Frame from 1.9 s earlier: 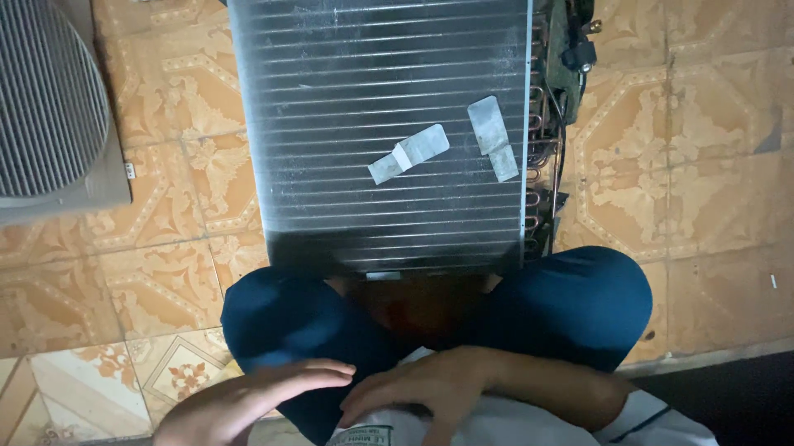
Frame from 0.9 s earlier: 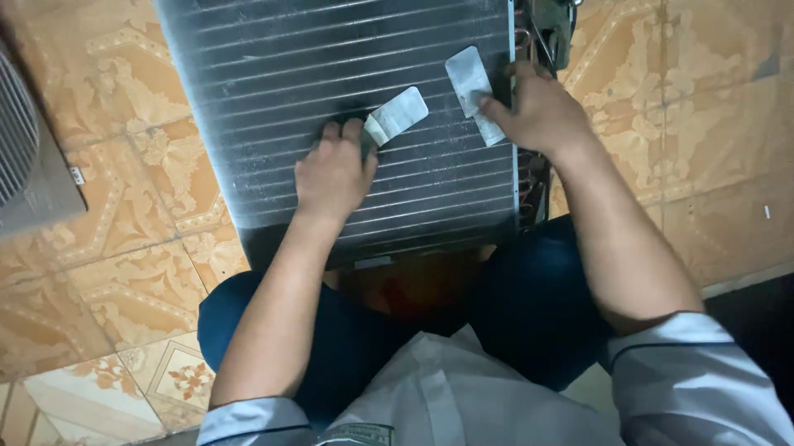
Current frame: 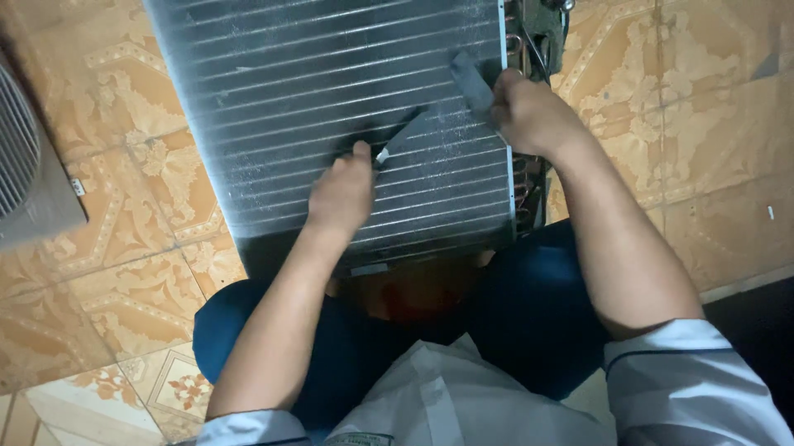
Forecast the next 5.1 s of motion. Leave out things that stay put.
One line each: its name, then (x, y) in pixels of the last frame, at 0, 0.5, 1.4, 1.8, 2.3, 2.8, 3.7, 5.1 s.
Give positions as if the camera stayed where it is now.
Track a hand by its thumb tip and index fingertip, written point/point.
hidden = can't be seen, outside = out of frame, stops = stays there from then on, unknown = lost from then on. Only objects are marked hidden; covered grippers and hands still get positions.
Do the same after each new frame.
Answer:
bent metal strip with white band: (396, 140) (410, 124) (417, 134) (423, 140) (426, 145) (428, 146) (413, 130) (431, 141)
bent grey metal strip: (476, 89) (486, 83) (482, 113) (482, 115) (480, 116) (475, 117) (478, 105) (505, 116)
left hand: (360, 175)/(361, 158) (397, 159)/(390, 139) (401, 157)/(392, 138) (412, 163)/(408, 156) (417, 172)/(414, 153) (417, 172)/(416, 152) (405, 172)/(398, 144) (410, 176)/(412, 146)
right hand: (501, 114)/(500, 101) (512, 103)/(513, 79) (489, 129)/(510, 120) (488, 131)/(504, 124) (487, 135)/(497, 120) (486, 137)/(493, 119) (488, 132)/(499, 111) (498, 151)/(508, 115)

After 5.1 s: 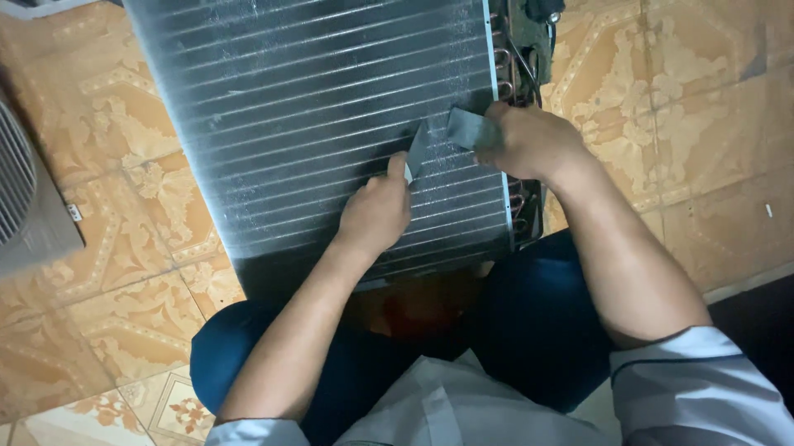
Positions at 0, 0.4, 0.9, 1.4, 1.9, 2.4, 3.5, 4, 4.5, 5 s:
bent metal strip with white band: (416, 155) (421, 152) (414, 149) (371, 157) (405, 162) (403, 149) (416, 163) (419, 165) (421, 166) (421, 151)
bent grey metal strip: (476, 131) (475, 128) (476, 127) (467, 129) (471, 138) (471, 138) (466, 145) (466, 144) (472, 125) (423, 109)
left hand: (399, 189)/(400, 160) (405, 198)/(406, 151) (418, 188)/(401, 144) (371, 198)/(366, 172) (381, 203)/(387, 170) (380, 190)/(387, 159) (401, 193)/(403, 165) (404, 193)/(404, 165) (406, 196)/(404, 169) (429, 163)/(425, 142)
right hand: (484, 161)/(492, 124) (485, 157)/(491, 117) (482, 157)/(494, 121) (477, 163)/(480, 129) (492, 161)/(486, 131) (487, 170)/(494, 140) (489, 175)/(483, 135) (490, 173)/(484, 137) (487, 161)/(490, 119) (455, 167)/(456, 152)

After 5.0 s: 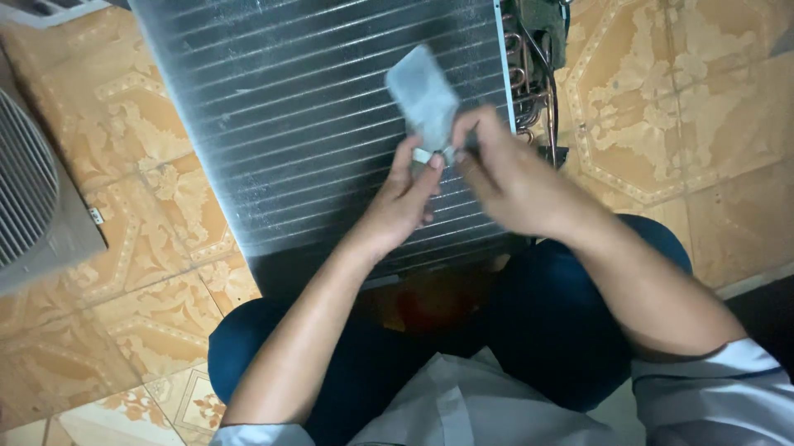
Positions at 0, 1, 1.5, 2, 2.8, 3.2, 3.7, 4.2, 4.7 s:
bent metal strip with white band: (427, 146) hidden hidden hidden hidden (420, 162) (411, 146) (416, 165) (420, 166)
bent grey metal strip: (428, 103) (410, 148) (409, 152) (411, 157) (419, 156) (460, 144) (478, 151) (476, 159) (472, 163)
left hand: (435, 159)/(432, 137) (417, 151)/(439, 163) (414, 155)/(437, 162) (412, 165)/(436, 172) (425, 170)/(448, 173) (424, 197)/(414, 154) (384, 196)/(389, 145) (397, 199)/(399, 172) (393, 203)/(402, 178)

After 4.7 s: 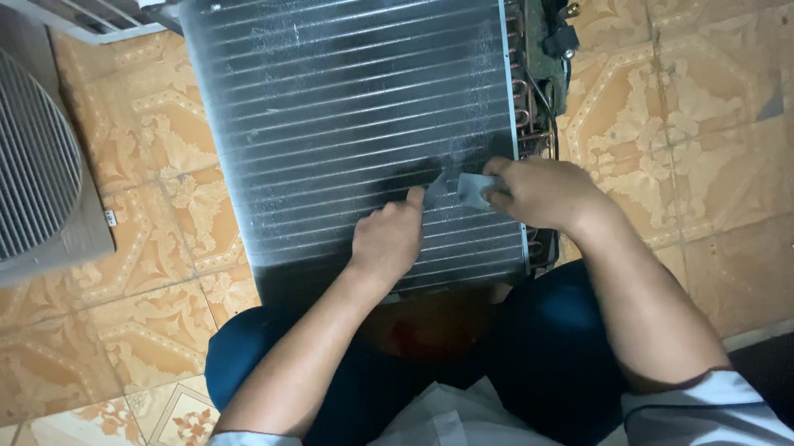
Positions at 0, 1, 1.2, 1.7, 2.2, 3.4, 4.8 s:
bent metal strip with white band: (433, 191) (423, 189) (423, 189) (426, 177) (435, 172) (439, 183) (436, 176)
bent grey metal strip: (483, 192) (487, 184) (483, 185) (488, 162) (486, 167) (490, 163) (479, 148)
left hand: (405, 223)/(415, 201) (403, 230)/(404, 206) (403, 230)/(404, 204) (405, 227)/(407, 187) (405, 227)/(414, 183) (415, 229)/(427, 169) (418, 218)/(418, 169)
right hand: (496, 196)/(495, 171) (500, 201)/(502, 178) (496, 195)/(501, 175) (515, 199)/(507, 151) (509, 200)/(501, 159) (515, 174)/(523, 166) (503, 175)/(516, 151)

